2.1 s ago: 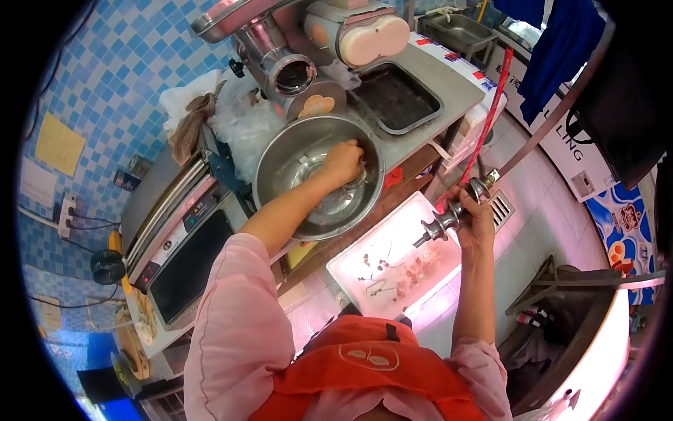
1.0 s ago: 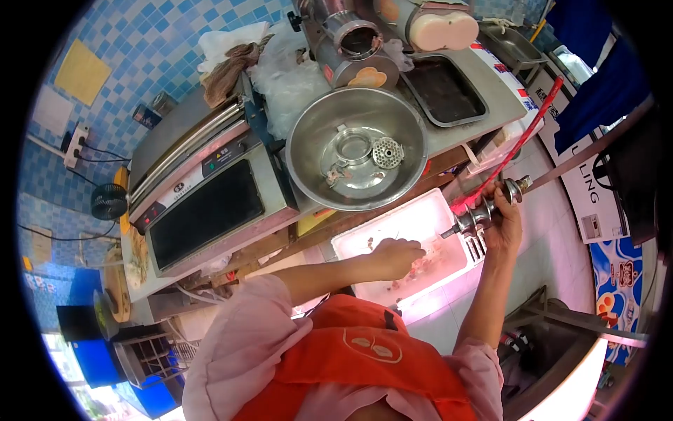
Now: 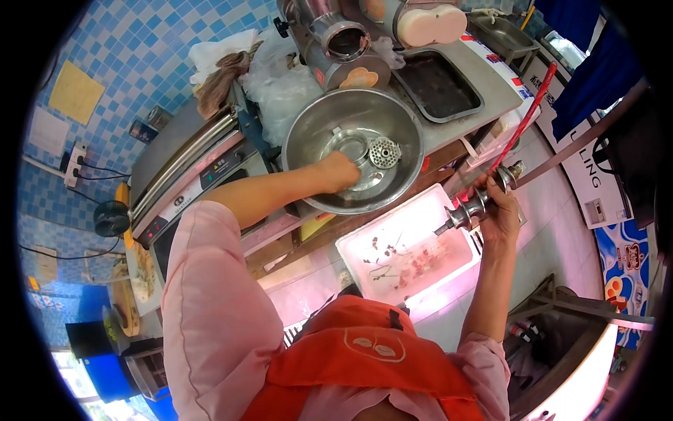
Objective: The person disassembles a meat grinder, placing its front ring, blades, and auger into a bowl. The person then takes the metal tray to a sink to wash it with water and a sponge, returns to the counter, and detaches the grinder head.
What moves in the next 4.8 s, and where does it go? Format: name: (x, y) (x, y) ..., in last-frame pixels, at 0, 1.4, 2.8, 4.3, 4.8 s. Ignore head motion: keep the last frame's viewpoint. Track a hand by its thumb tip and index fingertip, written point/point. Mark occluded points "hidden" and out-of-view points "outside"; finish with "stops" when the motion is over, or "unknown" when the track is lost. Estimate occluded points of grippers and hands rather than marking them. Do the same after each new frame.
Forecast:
metal grinder auger: (474, 205) (375, 148) (370, 145) stops
left hand: (344, 183)/(344, 178) (345, 167)/(348, 164) (315, 169)/(324, 162) (325, 177)/(324, 165) (326, 179)/(326, 169)
right hand: (490, 180)/(489, 174) (356, 138)/(360, 137) (358, 76)/(361, 78) outside outside

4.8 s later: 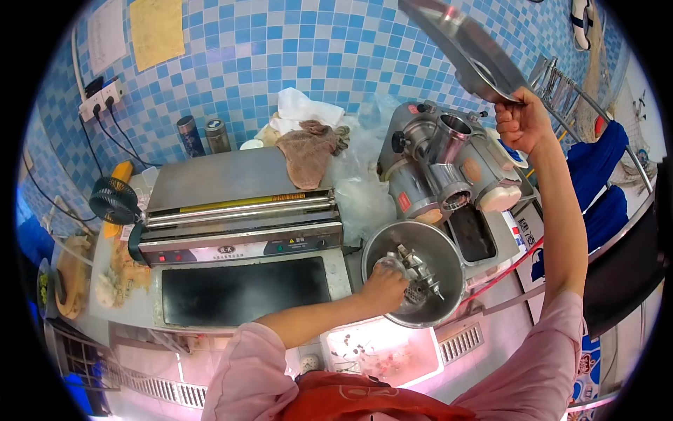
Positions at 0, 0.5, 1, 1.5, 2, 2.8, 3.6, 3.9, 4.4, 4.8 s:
steel feed tray with round hole: (465, 47) (482, 191) (527, 352) (500, 417) outside outside (524, 387) (539, 369) (561, 314) (577, 256)
left hand: (401, 296)/(402, 287) (403, 294)/(402, 284) (441, 301)/(436, 290) (444, 305)/(444, 293) (502, 380)/(506, 371) (467, 382)/(467, 377) (528, 355)/(527, 354) (532, 337)/(531, 336) (550, 279)/(547, 279) (561, 214)/(558, 214)
right hand: (511, 93)/(504, 107) (523, 278)/(510, 290) (515, 396)/(505, 398) outside outside outside (518, 406)/(515, 407) (538, 387)/(535, 387) (566, 334)/(562, 336) (584, 274)/(582, 276)

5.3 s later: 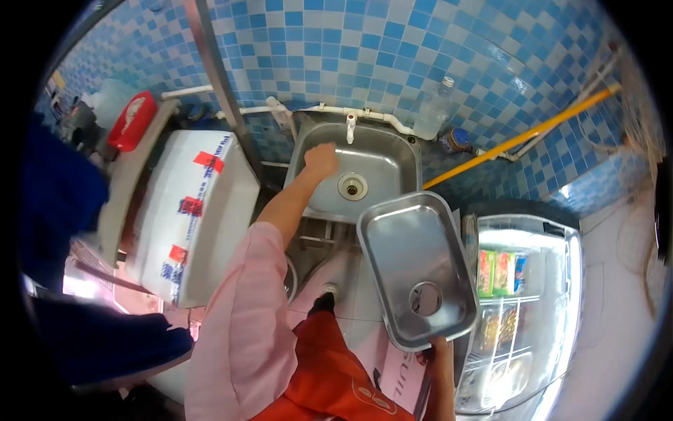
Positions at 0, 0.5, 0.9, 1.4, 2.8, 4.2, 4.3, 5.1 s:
steel feed tray with round hole: (416, 269) (414, 203) (410, 185) (390, 175) (363, 174) (357, 171) (357, 172) (356, 167)
blue scouring sponge: (282, 118) (282, 118) (282, 118) (282, 118) (320, 190) (378, 206) (348, 205) (337, 176)
left hand: (334, 154)/(333, 154) (356, 138)/(354, 141) (350, 147)/(350, 151) (347, 145)/(348, 150) (333, 179)/(332, 172) (374, 197)/(375, 192) (348, 190)/(346, 186) (342, 161)/(339, 159)
right hand: (435, 335)/(425, 338) (451, 234)/(444, 245) (447, 198)/(443, 208) (421, 184)/(420, 198) (396, 178)/(400, 192) (397, 174)/(400, 185) (397, 174)/(400, 185) (342, 149)/(343, 148)

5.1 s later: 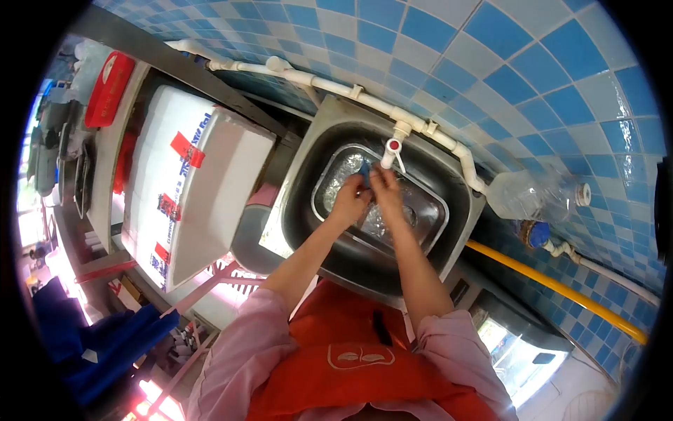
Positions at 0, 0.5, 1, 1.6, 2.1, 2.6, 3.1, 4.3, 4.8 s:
steel feed tray with round hole: (383, 205) (382, 210) (351, 199) (359, 217) (346, 215) (348, 207) (350, 213) (330, 230) (326, 236)
blue scouring sponge: (365, 175) (411, 208) (388, 200) (379, 204) (400, 196) (381, 198) (347, 179) (410, 190) (404, 192)
left hand: (367, 191)/(364, 182) (323, 201)/(316, 200) (292, 203)/(297, 194) (305, 234)/(307, 229) (292, 230)/(293, 224) (295, 228)/(292, 232) (302, 219)/(290, 204) (276, 241)/(291, 232) (281, 229)/(291, 227)
right hand: (372, 172)/(377, 163) (406, 215)/(415, 210) (394, 220)/(389, 216) (382, 198)/(385, 194) (396, 211)/(396, 196) (381, 207)/(384, 195) (359, 189)/(349, 174) (408, 198)/(413, 186) (399, 204)/(399, 192)

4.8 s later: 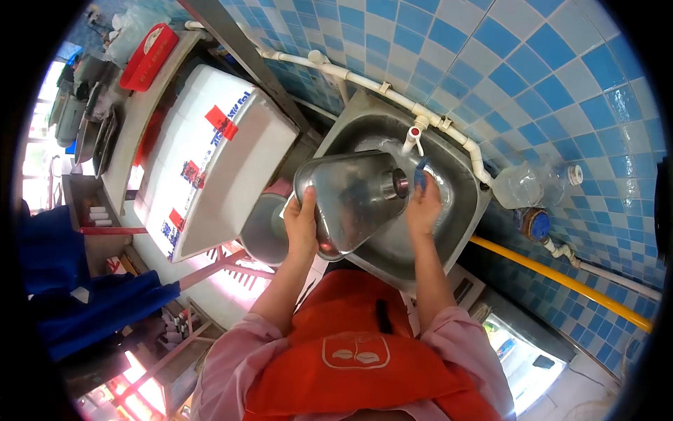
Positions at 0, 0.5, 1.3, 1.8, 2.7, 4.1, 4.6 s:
steel feed tray with round hole: (350, 202) (310, 183) (384, 198) (407, 197) (408, 190) (416, 264) (349, 355)
blue scouring sponge: (421, 175) (407, 187) (380, 198) (375, 158) (378, 155) (405, 129) (382, 294)
white faucet handle with red cap: (415, 137) (415, 137) (415, 137) (415, 137) (415, 137) (413, 122) (411, 138)
left hand: (311, 190)/(318, 192) (296, 172)/(307, 175) (391, 259)/(393, 256) (374, 174)/(371, 165) (378, 159)/(374, 154) (409, 143)/(403, 120) (382, 249)/(392, 244)
right hand: (415, 185)/(416, 174) (413, 177)/(413, 173) (409, 206)/(425, 187) (435, 223)/(436, 216) (458, 201)/(449, 202) (475, 264)/(458, 236) (425, 304)/(402, 300)

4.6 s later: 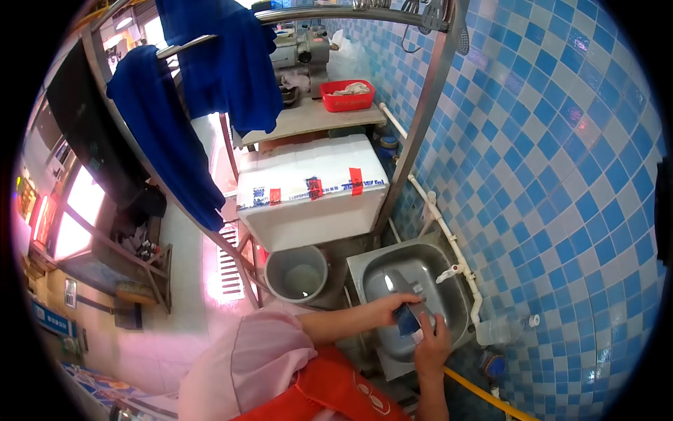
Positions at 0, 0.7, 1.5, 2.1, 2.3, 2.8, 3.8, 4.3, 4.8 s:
steel feed tray with round hole: (412, 300) (329, 165) (352, 64) (346, 78) (346, 78) (337, 77) hidden hidden hidden
blue scouring sponge: (407, 317) (331, 208) (270, 196) (261, 210) (262, 205) (258, 197) (138, 278) (175, 258) (174, 245)
left hand: (419, 296)/(421, 301) (340, 183)/(353, 179) (270, 185)/(271, 185) (253, 205)/(253, 205) (256, 202)/(257, 203) (248, 193)/(250, 193) (143, 284)/(138, 279) (162, 279)/(163, 276) (151, 285)/(152, 285)
right hand: (427, 333)/(424, 315) (395, 230)/(393, 221) (357, 79)/(366, 74) (340, 95)/(343, 95) (342, 96)/(342, 97) (281, 172)/(279, 171) (140, 275)/(142, 273) (178, 254)/(181, 251) (180, 245)/(183, 245)

